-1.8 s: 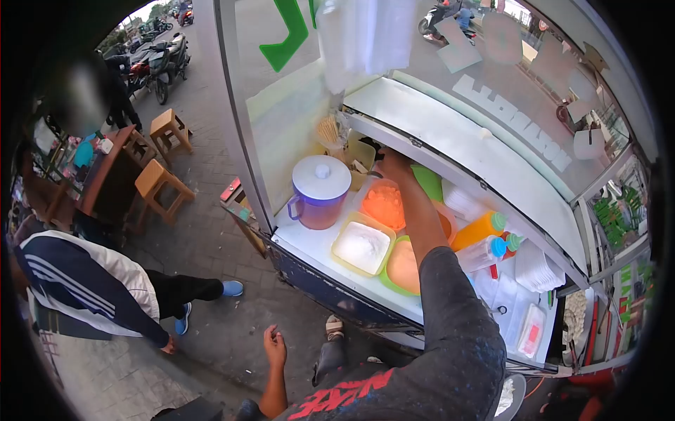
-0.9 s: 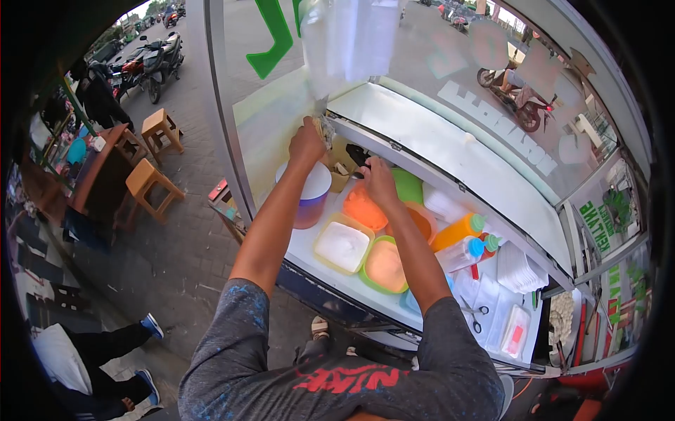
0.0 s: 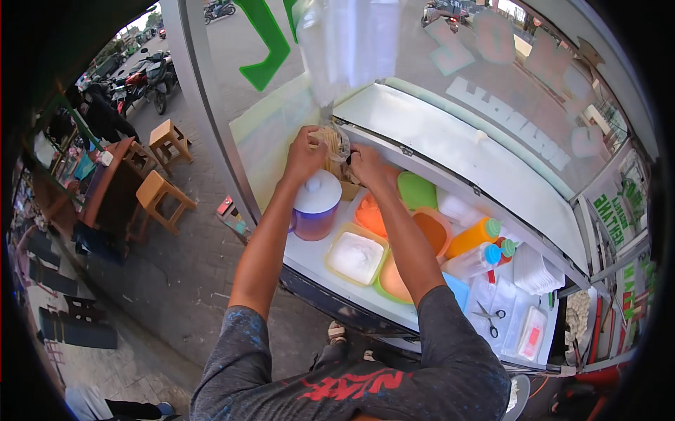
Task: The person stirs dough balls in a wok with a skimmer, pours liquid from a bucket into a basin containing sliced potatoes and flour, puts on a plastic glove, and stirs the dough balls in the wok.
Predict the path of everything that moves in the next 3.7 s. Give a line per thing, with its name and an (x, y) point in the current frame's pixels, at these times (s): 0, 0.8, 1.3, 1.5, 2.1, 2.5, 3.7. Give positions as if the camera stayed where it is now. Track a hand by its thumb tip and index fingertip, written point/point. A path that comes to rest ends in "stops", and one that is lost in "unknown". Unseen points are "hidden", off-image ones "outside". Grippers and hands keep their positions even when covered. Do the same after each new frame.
wire skimmer with wooden handle: hidden (576, 344) (576, 344) (576, 344) (576, 344) (576, 344) (602, 337)
small black object: (350, 158) (425, 191) hidden hidden hidden hidden hidden
left hand: (325, 144)/(321, 136) (398, 242)/(395, 211) outside outside/(449, 420) (438, 404)/(435, 402) (523, 406)/(518, 406) outside
right hand: (351, 153)/(348, 149) (428, 260)/(433, 235) outside outside outside (576, 396)/(581, 391) (603, 360)/(607, 352)

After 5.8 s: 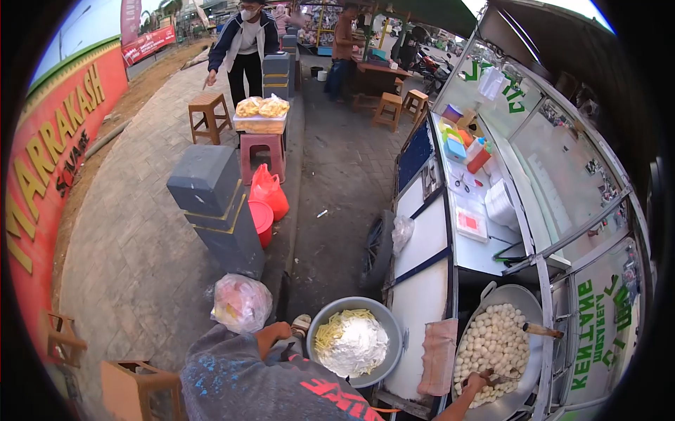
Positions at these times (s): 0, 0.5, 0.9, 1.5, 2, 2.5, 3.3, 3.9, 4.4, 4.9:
wire skimmer with wooden handle: (491, 374) (500, 357) (502, 398) (491, 367) (498, 356) (500, 418) (499, 351) (508, 407) (493, 367) (496, 355)
left hand: (290, 334)/(289, 334) (298, 331)/(296, 332) (320, 336)/(317, 336) (287, 336)/(285, 335) (310, 336)/(308, 335) (312, 341)/(309, 342) (298, 337)/(295, 337) (314, 341)/(311, 340) (286, 336)/(283, 337) (299, 337)/(297, 337)
right hand: (473, 376)/(482, 374) (475, 379)/(481, 374) outside (477, 368)/(478, 370) (471, 386)/(486, 378) outside (477, 372)/(483, 367) outside (476, 367)/(479, 369) (468, 384)/(481, 377)

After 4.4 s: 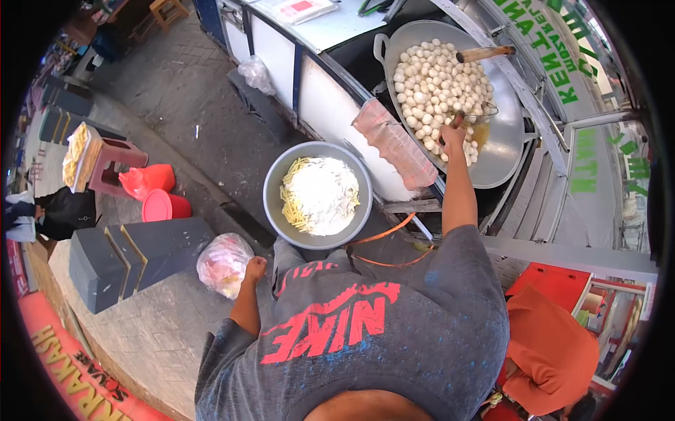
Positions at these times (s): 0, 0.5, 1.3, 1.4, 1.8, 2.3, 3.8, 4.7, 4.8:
wire skimmer with wooden handle: (461, 114) (451, 103) (491, 143) (475, 128) (446, 86) (466, 133) (470, 136) (445, 88) (448, 88)
left hand: (265, 260)/(265, 262) (273, 248)/(272, 249) (268, 258)/(269, 261) (266, 262)/(267, 264) (265, 240)/(265, 241) (280, 243)/(280, 243) (282, 243)/(281, 243) (268, 255)/(267, 255) (268, 251)/(267, 251)
right hand: (443, 128)/(448, 127) (448, 160)/(457, 141) (479, 173)/(486, 167) (459, 152)/(465, 150) (441, 115)/(443, 111) (468, 209)/(484, 184) (475, 210)/(489, 184) (439, 112)/(441, 109) (443, 122)/(445, 115)

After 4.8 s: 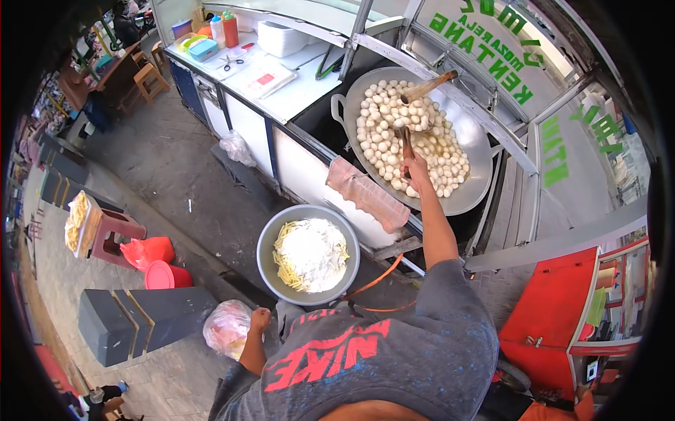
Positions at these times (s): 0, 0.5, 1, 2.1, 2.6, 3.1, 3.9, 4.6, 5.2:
wire skimmer with wooden handle: (406, 129) (442, 174) (461, 170) (456, 185) (409, 171) stops
left hand: (268, 311)/(267, 311) (283, 299)/(282, 300) (273, 313)/(273, 317) (285, 300)/(284, 300) (293, 300)/(291, 300) (303, 294)/(299, 299) (316, 285)/(312, 285) (284, 306)/(280, 304) (251, 322)/(249, 324)
right hand: (403, 163)/(404, 156) (457, 241)/(464, 214) (451, 201)/(458, 195) (454, 249)/(465, 224) (395, 214)/(406, 199) (393, 323)/(396, 324) (378, 300)/(379, 299) (382, 304)/(385, 306) (330, 286)/(334, 288)

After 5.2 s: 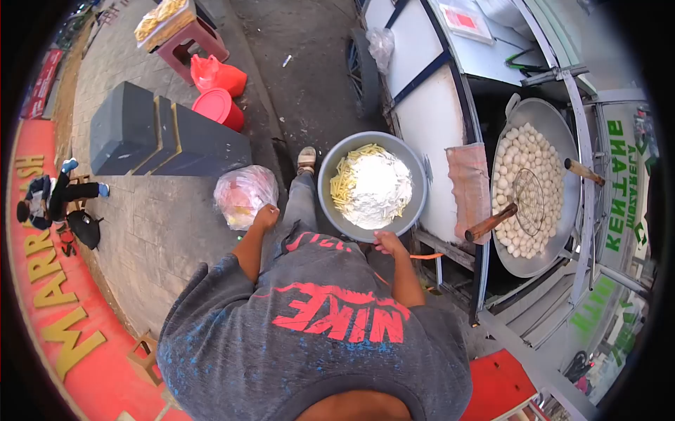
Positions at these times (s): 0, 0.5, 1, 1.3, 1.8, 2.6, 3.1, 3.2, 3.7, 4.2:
round red bucket lid: (211, 107) (211, 107) (211, 107) (211, 107) (211, 107) (210, 112) (209, 112) (206, 109) (239, 68) (218, 70)
left hand: (279, 209)/(274, 208) (281, 99)/(280, 98) (253, 80)/(251, 82) (229, 75)/(227, 79) (242, 99)/(243, 107) (223, 111)/(228, 122) (223, 111)/(229, 120) (219, 107)/(227, 114) (281, 80)/(284, 81) (232, 75)/(236, 80)
right hand: (375, 233)/(374, 236) (344, 182)/(349, 180) (320, 85)/(322, 92) (317, 51)/(318, 54) (231, 27)/(235, 27) (198, 103)/(194, 102) (195, 103)/(190, 105) (192, 99)/(186, 103) (237, 60)/(235, 65) (198, 65)/(194, 73)

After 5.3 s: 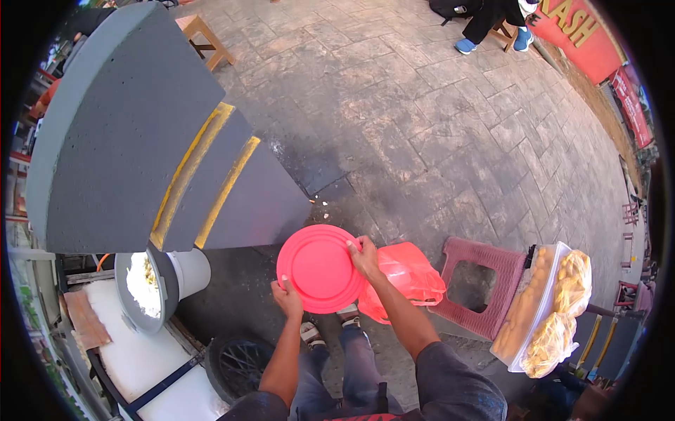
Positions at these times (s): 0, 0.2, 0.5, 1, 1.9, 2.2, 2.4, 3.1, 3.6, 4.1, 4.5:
round red bucket lid: (322, 268) (322, 261) (332, 251) (326, 252) (144, 387) hidden hidden (42, 159) stops
red plastic bucket: (327, 260) (327, 260) (327, 260) (327, 260) (327, 260) (327, 260) (327, 260) (327, 260) (316, 264) (189, 344) (106, 321)
left hand: (285, 276)/(285, 282) (288, 266)/(287, 273) (299, 259)/(295, 266) (301, 265)/(297, 267) outside/(143, 414) unknown
right hand: (348, 241)/(357, 242) (352, 237)/(359, 238) (358, 229)/(363, 228) (354, 234)/(361, 228) outside unknown

